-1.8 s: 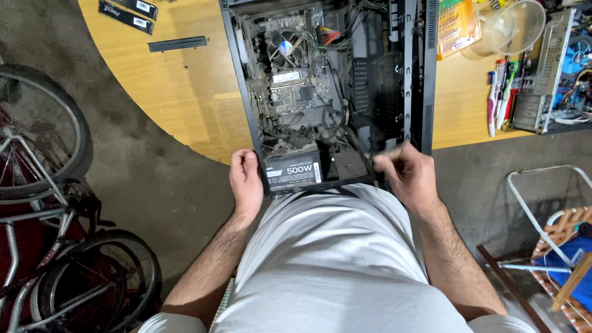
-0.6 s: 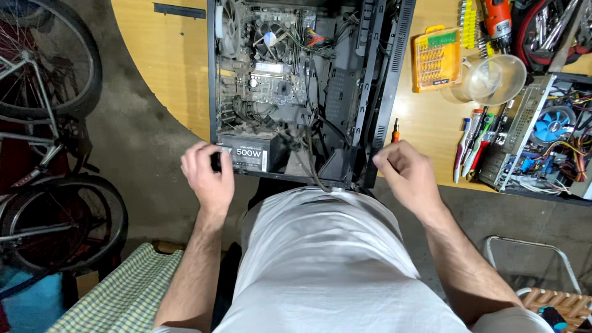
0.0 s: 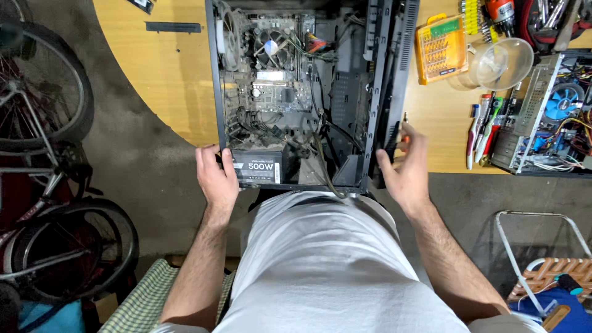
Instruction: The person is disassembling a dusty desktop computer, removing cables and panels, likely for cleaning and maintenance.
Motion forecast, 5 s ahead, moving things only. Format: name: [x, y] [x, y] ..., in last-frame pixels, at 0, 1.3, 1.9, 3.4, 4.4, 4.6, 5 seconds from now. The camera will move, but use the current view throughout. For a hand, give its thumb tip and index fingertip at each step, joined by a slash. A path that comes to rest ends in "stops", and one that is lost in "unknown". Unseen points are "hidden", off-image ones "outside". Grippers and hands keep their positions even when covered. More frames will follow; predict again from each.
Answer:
black desktop computer case: [307, 93] [305, 77] stops
thin black paintbrush: [497, 128] [497, 128] [497, 128] [497, 128] [497, 128] [489, 120] [471, 126]
left hand: [223, 150]/[221, 148] [295, 119]/[307, 101] [296, 115]/[307, 91] [388, 164]/[401, 158] [432, 186]/[435, 174] [433, 181]/[436, 168] [433, 172]/[438, 163]
right hand: [379, 155]/[404, 127] [292, 115]/[299, 89] [291, 110]/[299, 86] [403, 180]/[405, 165] [459, 141]/[473, 128] [464, 143]/[470, 131] [456, 138]/[461, 138]

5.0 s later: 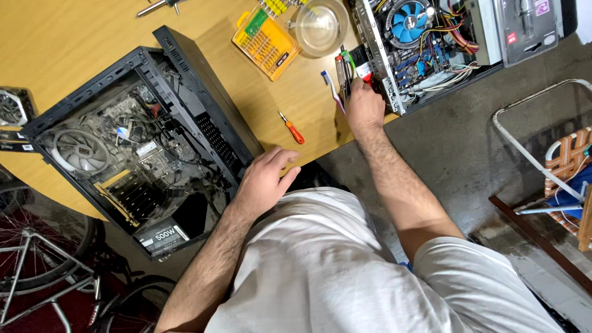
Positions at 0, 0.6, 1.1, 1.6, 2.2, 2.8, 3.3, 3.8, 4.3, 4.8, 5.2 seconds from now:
thin black paintbrush: [350, 85] [307, 155] [167, 179] [161, 154] [163, 150] [167, 153] [170, 192] [204, 205] [291, 140] [293, 107] [291, 105]
left hand: [298, 169]/[297, 158] [284, 191]/[286, 193] [180, 177]/[189, 175] [181, 168]/[166, 145] [183, 169]/[169, 146] [181, 169]/[167, 145] [171, 175]/[165, 159] [173, 207]/[174, 207] [184, 193]/[178, 199] [177, 142]/[168, 135] [158, 152]/[171, 144]
right hand: [351, 99]/[354, 97] [299, 170]/[302, 163] [184, 174]/[189, 173] [173, 152]/[173, 152] [172, 147]/[170, 147] [173, 151]/[169, 149] [180, 193]/[184, 195] [227, 209]/[232, 206] [301, 157]/[299, 149] [300, 128]/[304, 113] [167, 172]/[158, 170]

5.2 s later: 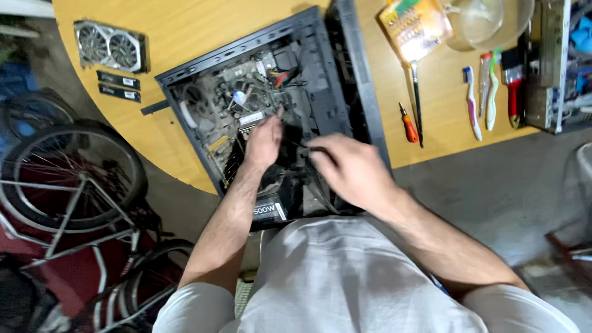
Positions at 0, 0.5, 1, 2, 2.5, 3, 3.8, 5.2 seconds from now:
thick black cable with connector: [301, 128] [307, 126] [298, 123] [308, 118] [304, 121] [303, 121] [304, 127] [317, 126]
left hand: [277, 121]/[285, 115] [293, 129]/[295, 137] [283, 128]/[281, 117] [290, 139]/[295, 145] [291, 141]/[291, 141] [283, 137]/[287, 139] [277, 101]/[269, 53] [271, 88]/[269, 54]
right hand: [318, 145]/[310, 140] [297, 88]/[306, 96] [286, 92]/[302, 95] [299, 90]/[312, 92] [295, 89]/[309, 95] [295, 91]/[313, 97] [281, 99]/[293, 104] [291, 98]/[297, 98]

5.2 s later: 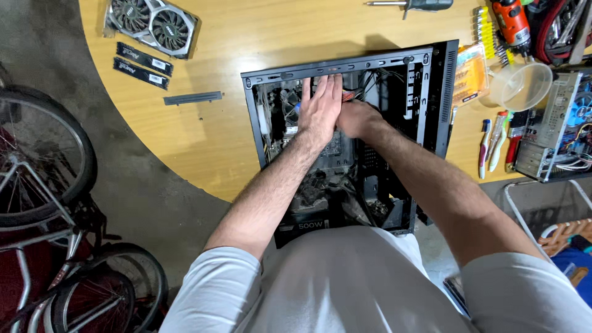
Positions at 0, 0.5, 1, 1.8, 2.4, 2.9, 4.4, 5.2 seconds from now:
thick black cable with connector: [353, 150] [355, 150] [355, 151] [346, 144] [338, 146] [327, 146] [326, 145] [337, 136]
left hand: [325, 109]/[337, 77] [325, 108]/[336, 77] [328, 112]/[336, 74] [321, 118]/[335, 92] [320, 127]/[316, 117] [314, 123]/[304, 119] [322, 125]/[311, 117] [334, 145]/[328, 115]
right hand: [334, 119]/[335, 119] [341, 126]/[341, 130] [342, 122]/[344, 125] [343, 151]/[341, 139] [321, 185]/[326, 155] [333, 189]/[333, 169] [325, 187]/[324, 175] [335, 118]/[339, 122]

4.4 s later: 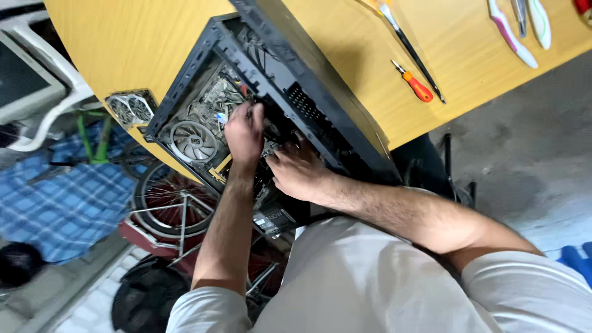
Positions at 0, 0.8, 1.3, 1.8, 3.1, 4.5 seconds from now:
thick black cable with connector: [273, 130] [279, 115] [291, 108] [277, 125] [292, 114] [295, 111]
left hand: [266, 110]/[255, 106] [267, 131]/[250, 103] [280, 121]/[270, 99] [278, 177]/[279, 172] [299, 137]/[297, 118] [314, 129]/[306, 110]
right hand: [276, 175]/[274, 163] [275, 95]/[291, 92] [283, 86]/[301, 95] [281, 95]/[285, 94] [277, 98]/[284, 100] [273, 97]/[282, 109]

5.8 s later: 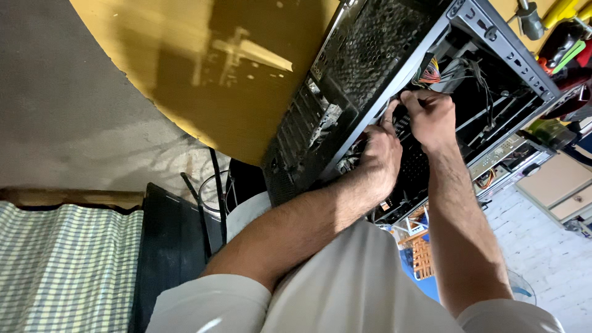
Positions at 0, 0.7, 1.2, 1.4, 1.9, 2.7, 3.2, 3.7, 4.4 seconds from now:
left hand: [387, 143]/[382, 125] [390, 143]/[387, 127] [389, 139]/[384, 123] [383, 139]/[379, 120] [378, 139]/[372, 140] [384, 141]/[378, 144] [383, 137]/[375, 140] [384, 137]/[381, 139] [382, 137]/[371, 132]
right hand: [406, 94]/[404, 111] [404, 94]/[401, 102] [398, 93]/[396, 102] [394, 94]/[396, 101] [393, 94]/[392, 107] [395, 96]/[396, 109] [395, 95]/[395, 111] [396, 103]/[406, 99] [400, 101]/[404, 111]

